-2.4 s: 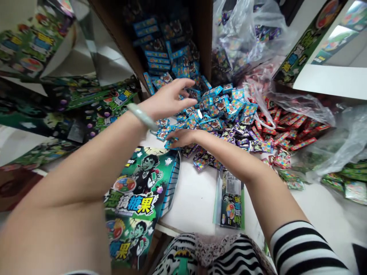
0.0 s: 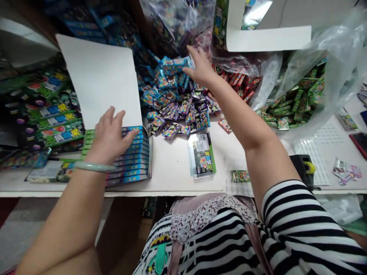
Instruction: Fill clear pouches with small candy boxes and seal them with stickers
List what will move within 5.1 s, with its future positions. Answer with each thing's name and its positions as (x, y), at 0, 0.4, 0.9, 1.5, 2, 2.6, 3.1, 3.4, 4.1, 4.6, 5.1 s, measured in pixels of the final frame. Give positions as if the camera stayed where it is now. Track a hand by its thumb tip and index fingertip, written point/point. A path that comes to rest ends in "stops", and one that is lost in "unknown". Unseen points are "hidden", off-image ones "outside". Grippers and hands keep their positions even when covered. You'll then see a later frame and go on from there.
clear pouch with printed card: (202, 154) (203, 157) (207, 156) (205, 154) (193, 148) (198, 154) (208, 174) (208, 187) (212, 192) (212, 194) (212, 184)
left hand: (140, 133)/(128, 116) (205, 169)/(195, 151) (199, 158)/(196, 152) (195, 155)/(197, 143) (187, 148)/(187, 138) (199, 165)/(196, 158) (200, 162)/(191, 145) (195, 164)/(193, 159) (203, 164)/(198, 163) (202, 173)/(200, 169) (198, 164)/(195, 161)
right hand: (186, 72)/(185, 74) (203, 153)/(199, 139) (208, 142)/(211, 141) (207, 148)/(207, 146) (209, 139)/(206, 131) (208, 167)/(213, 162) (217, 171)/(219, 151) (215, 168)/(213, 158) (214, 165)/(216, 162) (214, 171)/(216, 172) (251, 156)/(247, 154)

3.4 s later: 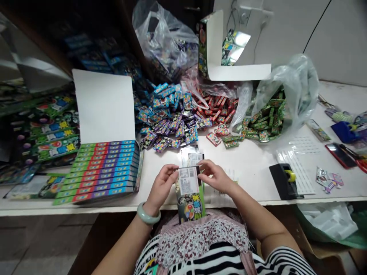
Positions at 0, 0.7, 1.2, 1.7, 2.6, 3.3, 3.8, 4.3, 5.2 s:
clear pouch with printed card: (190, 194) (190, 195) (190, 197) (195, 191) (194, 194) (190, 196) (173, 166) (175, 174) (178, 175)
small green candy box: (232, 144) (232, 144) (232, 144) (232, 144) (232, 144) (232, 144) (232, 144) (229, 148) (212, 165)
small clear sealing sticker: hidden hidden hidden (236, 165) (192, 169) (189, 173) hidden hidden hidden
left hand: (179, 172)/(179, 168) (184, 170)/(181, 169) (183, 179)/(182, 176) (182, 172)/(180, 170) (188, 174)/(189, 173) (191, 176)/(186, 172) (150, 168)/(143, 165) (166, 184)/(159, 171) (205, 175)/(203, 167)
right hand: (198, 175)/(197, 166) (193, 170)/(197, 168) (194, 176)/(196, 178) (237, 166)/(234, 165) (189, 170)/(193, 171) (187, 171)/(191, 167) (206, 162)/(204, 156) (232, 152)/(230, 148) (219, 160)/(208, 166)

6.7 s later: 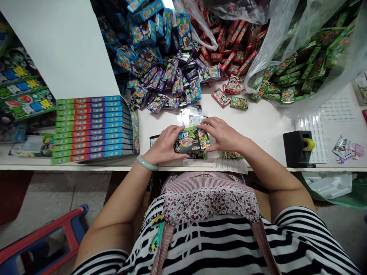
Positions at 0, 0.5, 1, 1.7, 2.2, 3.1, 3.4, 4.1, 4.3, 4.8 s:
clear pouch with printed card: (181, 142) (179, 136) (174, 133) (181, 138) (179, 136) (164, 138) (172, 137) (178, 135) (180, 137) (173, 135)
small red candy box: (221, 98) (221, 98) (217, 108) (206, 128) (197, 131) hidden hidden hidden hidden hidden
small purple candy box: hidden hidden hidden hidden hidden (189, 108) (219, 117) (205, 125) (202, 132) hidden
left hand: (189, 156)/(186, 128) (188, 148)/(180, 122) (185, 146)/(174, 120) (189, 151)/(181, 123) (188, 150)/(180, 123) (178, 150)/(163, 125) (182, 150)/(171, 123) (187, 147)/(178, 119) (188, 151)/(181, 124) (184, 148)/(174, 121)
right hand: (205, 151)/(195, 127) (209, 117)/(207, 111) (223, 107)/(223, 107) (207, 143)/(202, 120) (194, 150)/(191, 122) (193, 111)/(198, 111) (222, 106)/(221, 107) (208, 134)/(197, 109) (206, 144)/(191, 126) (193, 132)/(186, 124)

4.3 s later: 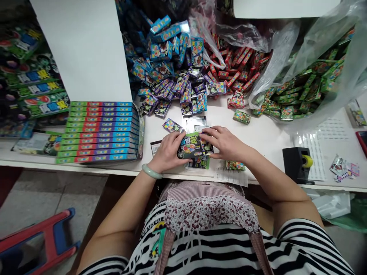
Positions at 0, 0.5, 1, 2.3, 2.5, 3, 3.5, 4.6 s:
clear pouch with printed card: (185, 146) (179, 144) (171, 142) (187, 149) (188, 148) (197, 161) (192, 167) (188, 168)
small blue candy box: (200, 102) (200, 102) (205, 107) (207, 147) (202, 145) hidden hidden hidden
left hand: (191, 159)/(186, 133) (187, 157)/(180, 130) (181, 155)/(170, 129) (192, 162)/(188, 136) (194, 160)/(186, 134) (193, 156)/(189, 137) (181, 152)/(181, 149) (183, 149)/(179, 151)
right hand: (210, 154)/(196, 136) (198, 142)/(191, 134) (206, 108)/(207, 110) (208, 159)/(197, 139) (200, 161)/(195, 134) (209, 150)/(207, 141) (203, 150)/(200, 149) (195, 149)/(197, 151)

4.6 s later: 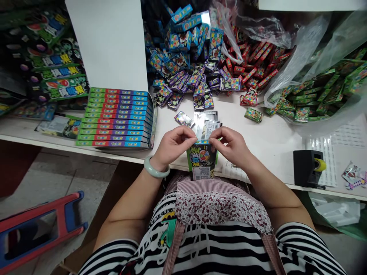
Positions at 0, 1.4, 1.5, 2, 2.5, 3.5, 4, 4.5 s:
clear pouch with printed card: (202, 158) (203, 160) (202, 158) (203, 155) (205, 155) (205, 155) (198, 149) (199, 134)
small clear sealing sticker: hidden hidden hidden hidden (254, 147) (205, 132) hidden hidden
left hand: (198, 139)/(193, 141) (196, 151)/(197, 145) (197, 147)/(196, 139) (196, 140)/(195, 135) (197, 140)/(194, 134) (207, 139)/(202, 137) (192, 130)/(190, 128) (205, 168)/(213, 170)
right hand: (210, 140)/(211, 142) (212, 148)/(212, 148) (213, 147)/(212, 146) (243, 140)/(240, 136) (253, 146)/(254, 147) (207, 134)/(208, 133) (215, 130)/(214, 127) (205, 129)/(204, 127)

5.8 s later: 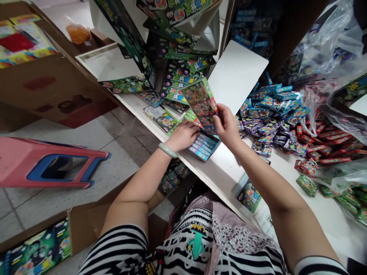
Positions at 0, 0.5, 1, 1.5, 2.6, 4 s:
green candy display box with lid: (201, 134) (201, 134) (201, 134) (199, 131) (203, 145) (208, 140)
clear pouch with printed card: (202, 105) (195, 108) (196, 125) (198, 131) hidden hidden
left hand: (199, 133)/(200, 132) (199, 134)/(201, 132) (174, 120)/(176, 116) unknown
right hand: (212, 115)/(211, 102) (208, 121)/(201, 108) (203, 130)/(194, 122) (194, 136)/(193, 125) (227, 131)/(223, 139) (226, 168)/(226, 149)

